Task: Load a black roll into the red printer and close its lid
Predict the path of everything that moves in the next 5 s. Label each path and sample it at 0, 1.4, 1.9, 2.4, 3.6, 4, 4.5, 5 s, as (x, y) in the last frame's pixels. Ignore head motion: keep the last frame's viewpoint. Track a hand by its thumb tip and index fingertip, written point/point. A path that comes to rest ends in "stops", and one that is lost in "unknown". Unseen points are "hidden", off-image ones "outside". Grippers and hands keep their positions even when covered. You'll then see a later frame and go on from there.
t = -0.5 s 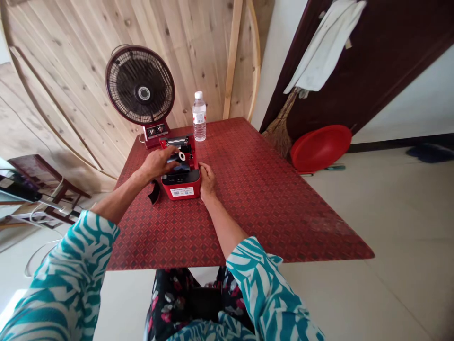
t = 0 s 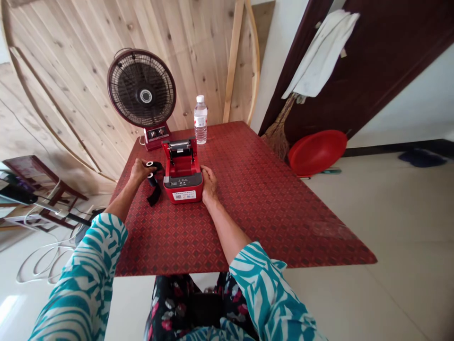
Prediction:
black roll with white core: (152, 180) (144, 185) (156, 165) (183, 174) (180, 176) hidden hidden hidden
left hand: (157, 170)/(152, 167) (159, 183)/(153, 182) (171, 170)/(170, 156) (184, 174)/(185, 169) (174, 175)/(177, 179) (160, 173)/(172, 172) (159, 174)/(166, 174) (167, 177)/(160, 174)
right hand: (204, 170)/(200, 167) (204, 171)/(201, 168) (203, 171)/(199, 168) (203, 170)/(198, 167) (201, 141)/(192, 147) (207, 163)/(195, 165) (206, 165)/(198, 163) (209, 164)/(202, 162)

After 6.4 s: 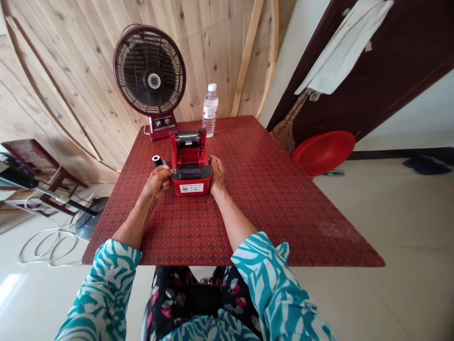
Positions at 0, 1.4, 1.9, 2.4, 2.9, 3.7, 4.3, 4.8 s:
black roll with white core: (157, 161) (157, 161) (157, 161) (157, 161) (145, 153) (192, 161) stops
black roll with white core: (190, 168) (189, 160) (153, 162) (163, 182) stops
left hand: (174, 171)/(167, 170) (189, 160)/(194, 155) (154, 164)/(150, 154) (149, 168)/(146, 162) (151, 158)/(145, 155) (189, 163)/(191, 164) (177, 141)/(174, 130) (174, 145)/(173, 135)

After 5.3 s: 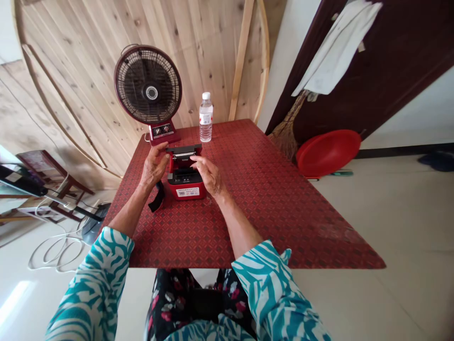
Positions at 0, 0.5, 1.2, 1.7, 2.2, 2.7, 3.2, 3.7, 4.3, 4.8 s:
black roll with white core: (185, 170) (185, 170) (185, 170) (185, 170) (185, 170) (185, 170) (185, 170) (187, 167) (185, 163) (155, 149)
left hand: (170, 155)/(169, 146) (171, 174)/(177, 174) (162, 176)/(163, 170) (173, 174)/(169, 166) (172, 177)/(170, 168) (173, 178)/(169, 170) (169, 168)/(169, 166) (186, 169)/(191, 170) (184, 167)/(189, 161) (159, 152)/(157, 142)
right hand: (198, 163)/(189, 159) (212, 161)/(203, 159) (211, 165)/(207, 161) (209, 164)/(203, 163) (209, 164)/(202, 163) (209, 165)/(202, 164) (208, 165)/(201, 163) stops

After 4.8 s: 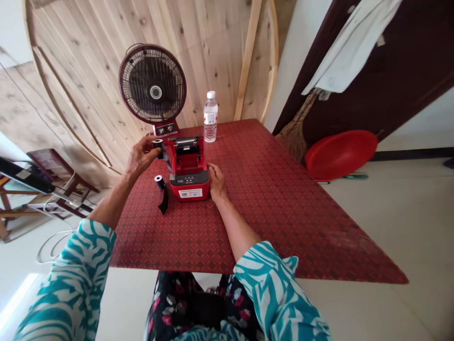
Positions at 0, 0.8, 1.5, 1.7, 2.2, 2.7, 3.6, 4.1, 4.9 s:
black roll with white core: (158, 148) (159, 166) hidden hidden hidden (158, 165) stops
black roll with white core: (160, 182) (160, 182) (151, 165) (185, 162) (187, 167) (190, 174) hidden hidden hidden
left hand: (162, 152)/(160, 141) (161, 172)/(156, 164) (159, 169)/(157, 161) (185, 167)/(187, 157) (189, 171)/(196, 173) (185, 175)/(186, 178) (176, 179)/(175, 166) (169, 180)/(176, 173) (166, 179)/(169, 169)

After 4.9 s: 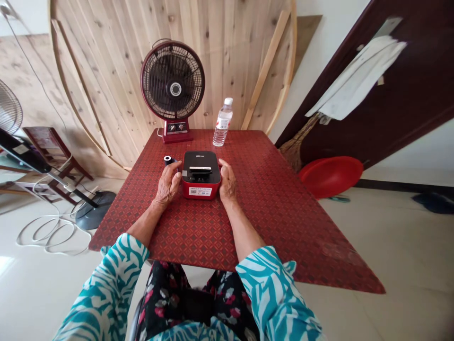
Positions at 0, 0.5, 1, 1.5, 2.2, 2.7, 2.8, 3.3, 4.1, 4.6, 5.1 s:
black roll with white core: (168, 161) (168, 161) (168, 161) (168, 161) (168, 161) (168, 161) (168, 161) (168, 161) (168, 161) (171, 160) (198, 154)
black roll with white core: hidden hidden hidden (202, 168) (202, 168) (200, 166) (200, 166) (204, 161) (182, 175) stops
left hand: (179, 173)/(181, 164) (183, 170)/(182, 164) (185, 171)/(185, 164) (184, 173)/(184, 165) (186, 160)/(185, 158) (198, 169)/(202, 171) (199, 169)/(202, 169) (201, 164)/(203, 159) (162, 162)/(160, 158) (172, 161)/(170, 161) (193, 158)/(194, 146)

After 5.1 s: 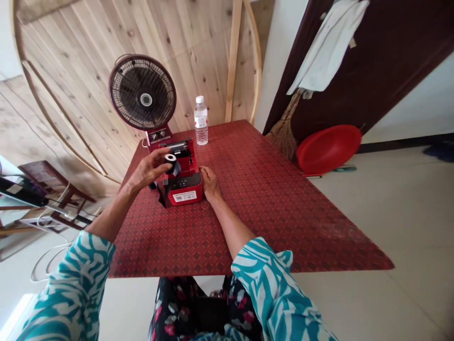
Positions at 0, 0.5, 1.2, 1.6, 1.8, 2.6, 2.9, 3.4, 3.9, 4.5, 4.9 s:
black roll with white core: (171, 163) (181, 170) stops
left hand: (169, 167)/(170, 154) (178, 171)/(186, 171) (164, 157)/(159, 153) (159, 152)/(161, 148) (158, 163)/(165, 160) (164, 177)/(174, 178) (160, 181)/(164, 173) (164, 181)/(163, 176) (167, 181)/(165, 176) (167, 183)/(166, 175) (142, 172)/(142, 169)

